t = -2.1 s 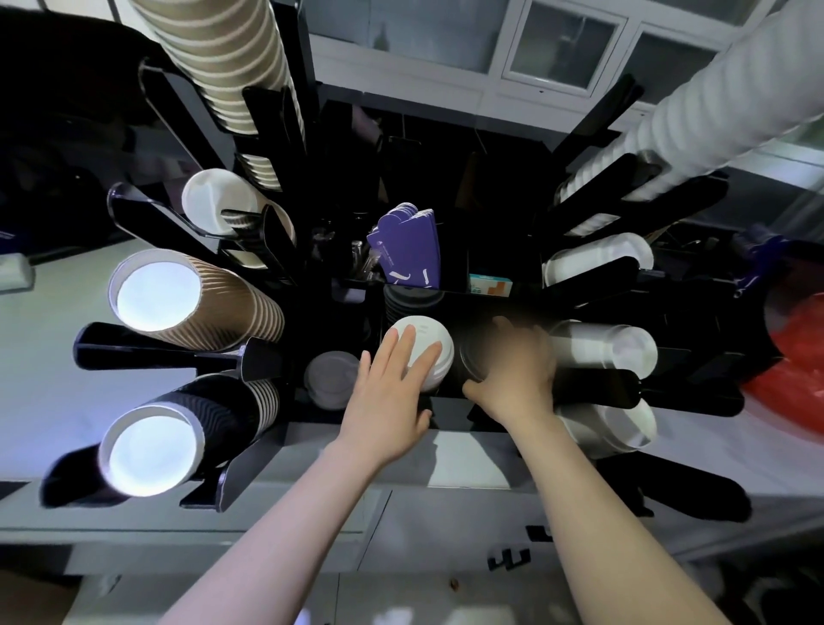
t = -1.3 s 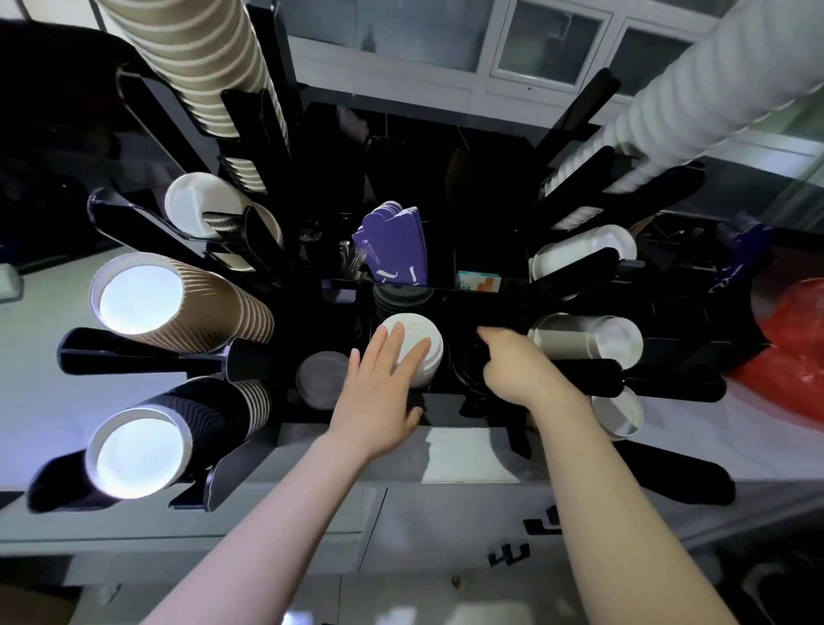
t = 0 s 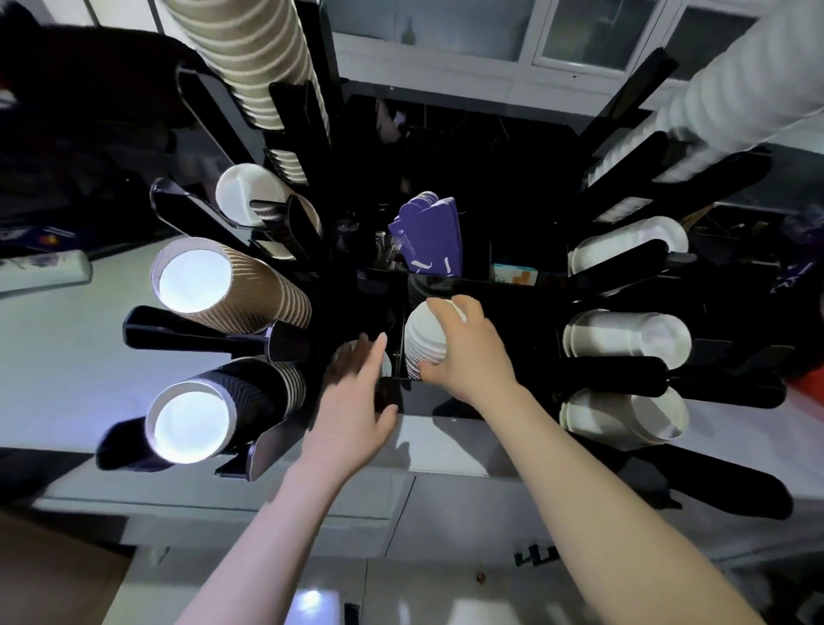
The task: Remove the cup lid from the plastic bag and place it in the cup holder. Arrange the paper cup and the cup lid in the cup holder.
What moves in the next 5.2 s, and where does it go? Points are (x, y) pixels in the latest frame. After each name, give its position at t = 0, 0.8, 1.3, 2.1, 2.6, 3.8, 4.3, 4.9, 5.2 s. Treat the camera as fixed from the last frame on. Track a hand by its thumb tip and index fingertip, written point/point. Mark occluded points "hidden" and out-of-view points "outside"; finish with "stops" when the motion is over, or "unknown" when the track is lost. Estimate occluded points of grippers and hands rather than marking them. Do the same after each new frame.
stack of white cup lids: (433, 331) (390, 311) (354, 336) (359, 349) stops
left hand: (394, 399)/(380, 328) (392, 398)/(339, 327) (380, 415)/(330, 344) (377, 411)/(375, 346) (383, 409)/(380, 345) (348, 152)/(329, 34) (194, 123)/(171, 25) (216, 83)/outside (228, 81)/outside
right hand: (422, 365)/(432, 300) (385, 347)/(401, 270) (346, 377)/(354, 312) (431, 363)/(424, 334) (431, 368)/(416, 351) (370, 101)/(363, 37) (166, 22)/outside (191, 29)/outside outside

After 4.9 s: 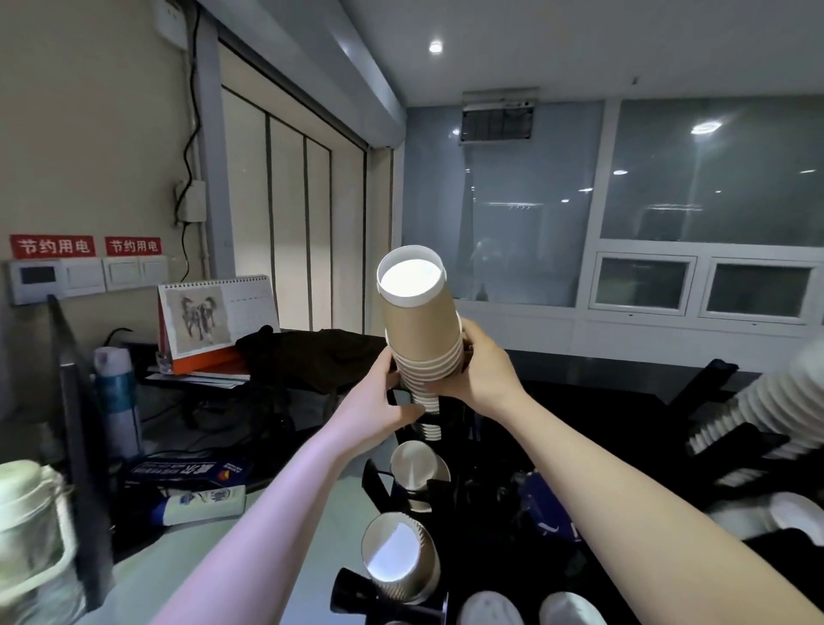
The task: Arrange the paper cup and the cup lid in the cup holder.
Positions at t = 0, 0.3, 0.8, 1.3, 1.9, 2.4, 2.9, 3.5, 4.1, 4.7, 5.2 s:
stack of brown paper cups: (420, 316) (410, 303) (403, 308) (368, 282) (315, 356) (397, 395) (411, 416) (398, 440) (407, 451) stops
short stack of brown paper cups: hidden hidden hidden hidden hidden hidden (452, 371) (452, 371) (442, 370) (439, 354) (443, 349)
brown paper cup: hidden hidden hidden hidden (442, 339) (442, 339) (442, 339) (442, 339) (433, 342) (427, 326) (434, 318)
left hand: (425, 409)/(414, 339) (429, 406)/(411, 336) (448, 365)/(439, 323) (434, 338)/(408, 308) (393, 422)/(371, 380) (432, 463)/(406, 399) (396, 478)/(400, 415) (365, 478)/(390, 419) (440, 382)/(402, 328) (441, 373)/(416, 336) (442, 363)/(422, 329)
right hand: (414, 382)/(435, 325) (417, 369)/(439, 315) (452, 378)/(458, 346) (438, 379)/(440, 344) (429, 354)/(420, 313) (409, 425)/(418, 336) (414, 447)/(427, 371) (405, 465)/(424, 418) (449, 390)/(448, 363) (437, 400)/(438, 349) (429, 400)/(439, 345)

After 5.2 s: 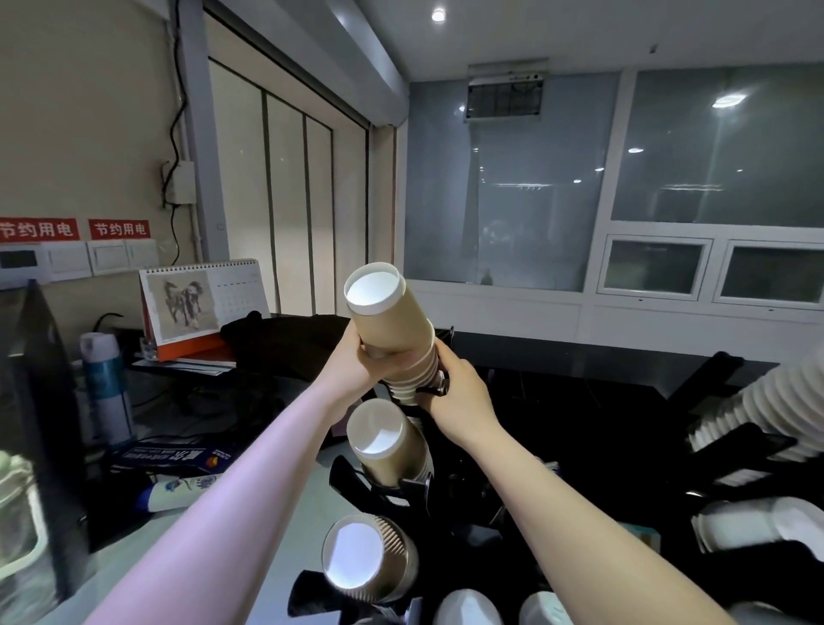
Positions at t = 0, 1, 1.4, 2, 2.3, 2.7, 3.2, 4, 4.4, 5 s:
short stack of brown paper cups: (404, 343) (408, 353) (410, 336) (379, 312) (354, 375) (344, 401) (361, 384) (388, 364) (339, 359) (308, 379)
brown paper cup: (386, 309) (394, 323) (398, 295) (327, 265) (265, 349) (213, 396) (246, 395) (326, 364) (274, 362) (215, 376)
brown paper cup: hidden hidden hidden (414, 340) (400, 399) (396, 418) (409, 405) (428, 386) (413, 389) (422, 375)
left hand: (419, 355)/(400, 318) (426, 379)/(403, 334) (422, 354)/(404, 314) (383, 337)/(363, 286) (354, 397)/(340, 337) (328, 400)/(337, 361) (382, 397)/(388, 385) (397, 367)/(406, 364) (345, 360)/(349, 356) (322, 408)/(288, 359)
right hand: (407, 393)/(419, 335) (433, 380)/(430, 350) (423, 362)/(425, 324) (393, 357)/(409, 293) (369, 419)/(391, 341) (355, 450)/(389, 358) (351, 430)/(406, 346) (379, 410)/(414, 320) (407, 433)/(436, 341) (424, 416)/(451, 350)

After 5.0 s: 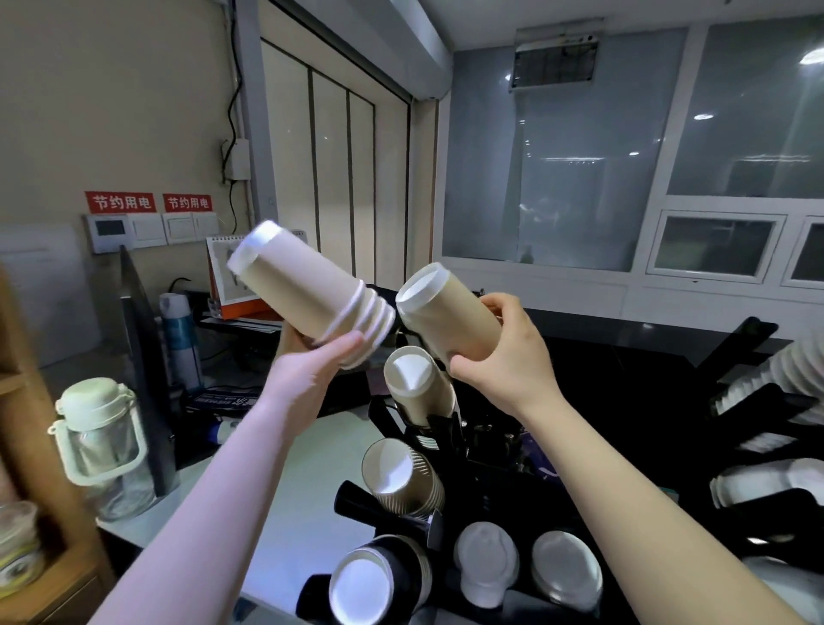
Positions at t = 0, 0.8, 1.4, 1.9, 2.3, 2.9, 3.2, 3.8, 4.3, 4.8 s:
short stack of brown paper cups: (353, 317) (424, 383) (413, 377) (414, 377) (415, 377) (406, 376) (406, 382) (398, 368) stops
brown paper cup: (295, 280) (409, 364) (409, 361) (412, 359) (410, 360) (380, 325) (379, 335) (358, 265) (415, 285) (433, 304)
brown paper cup: (448, 316) (489, 289) (412, 283) (416, 297) (408, 298) (395, 306) stops
left hand: (364, 344)/(336, 306) (425, 417)/(417, 350) (425, 374)/(415, 319) (427, 372)/(423, 312) (423, 374)/(410, 322) (380, 309)/(366, 278) (381, 321)/(368, 293) (353, 252)/(322, 229) (424, 273)/(405, 242) (440, 305)/(422, 266)
right hand: (450, 358)/(477, 303) (472, 330)/(521, 281) (418, 322)/(442, 270) (430, 344)/(445, 294) (445, 318)/(421, 293) (409, 390)/(411, 329) (391, 398)/(413, 343) (433, 372)/(427, 336) (482, 355)/(465, 339) (483, 357)/(470, 341)

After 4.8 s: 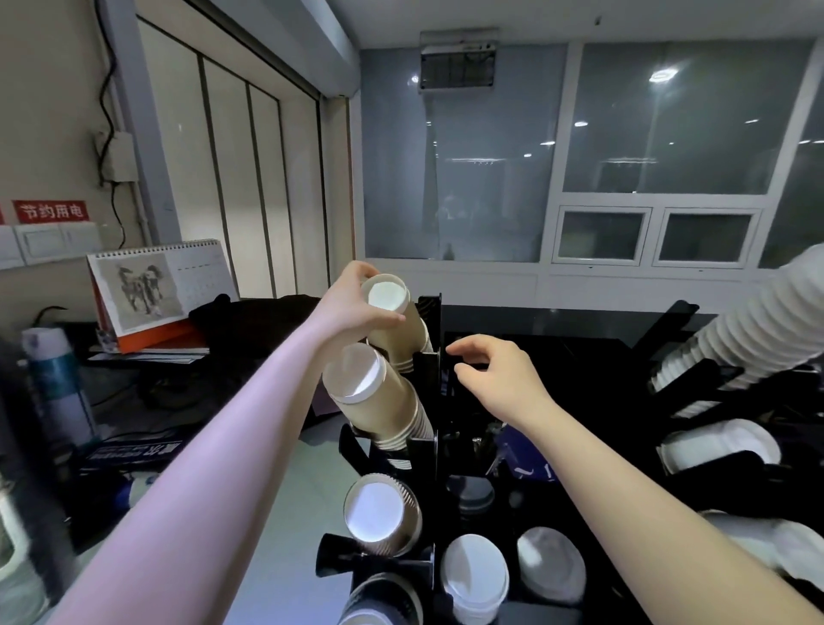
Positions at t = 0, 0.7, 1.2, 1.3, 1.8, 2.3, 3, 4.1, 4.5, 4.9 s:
short stack of brown paper cups: (372, 390) (372, 390) (377, 394) (377, 394) (391, 396) (405, 401) stops
stack of white paper cups: (769, 313) (769, 313) (769, 313) (769, 313) (769, 313) (769, 313) (769, 313) outside outside outside
left hand: (405, 317)/(380, 275) (382, 338)/(366, 302) (386, 342)/(365, 309) (379, 352)/(365, 316) (395, 382)/(400, 356) (458, 353)/(435, 297) (785, 379)/(749, 315) (786, 376)/(728, 306) (823, 374)/(743, 289) outside
right hand: (456, 367)/(441, 352) (407, 392)/(408, 371) (429, 335)/(431, 282) (427, 335)/(396, 283) (447, 348)/(407, 301) (516, 358)/(484, 315) outside (770, 350)/(790, 299) outside outside

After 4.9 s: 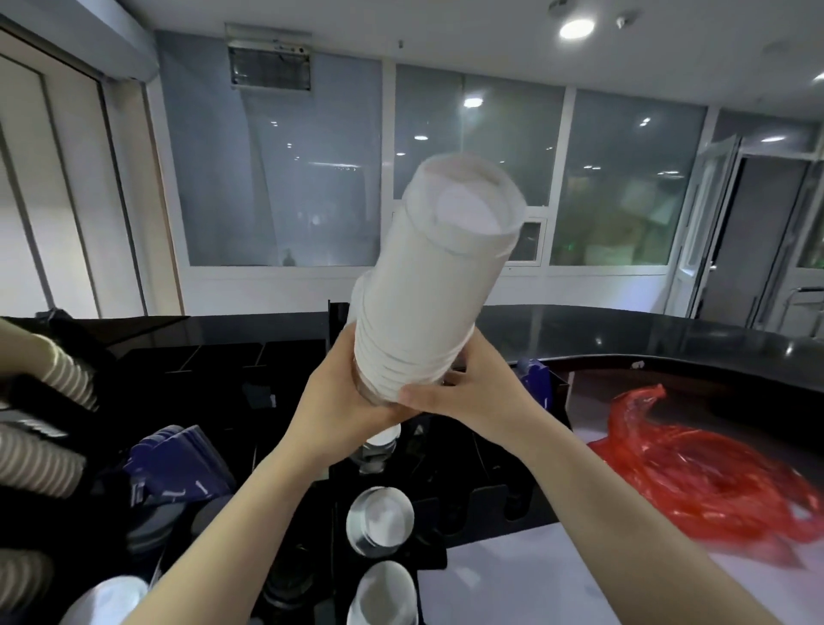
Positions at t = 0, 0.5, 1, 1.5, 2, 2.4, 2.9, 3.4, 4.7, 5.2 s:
stack of white paper cups: (431, 283) (409, 359) (383, 399) (383, 402) (378, 412) stops
white paper cup: hidden (372, 312) (372, 312) (372, 312) (372, 312) (372, 313) (366, 313) (369, 313) (379, 375) (384, 397)
left hand: (425, 403)/(390, 317) (382, 436)/(367, 359) (336, 423)/(328, 372) (341, 430)/(339, 383) (339, 389)/(337, 339) (350, 352)/(337, 295) (357, 360)/(340, 304) (364, 362)/(345, 302) (315, 404)/(323, 347) (310, 452)/(317, 391)
right hand: (391, 394)/(415, 313) (391, 398)/(426, 318) (361, 440)/(384, 370) (362, 419)/(383, 358) (391, 318)/(402, 297) (398, 300)/(386, 302) (359, 341)/(378, 299) (362, 336)/(383, 290) (362, 408)/(387, 341) (367, 433)/(389, 360)

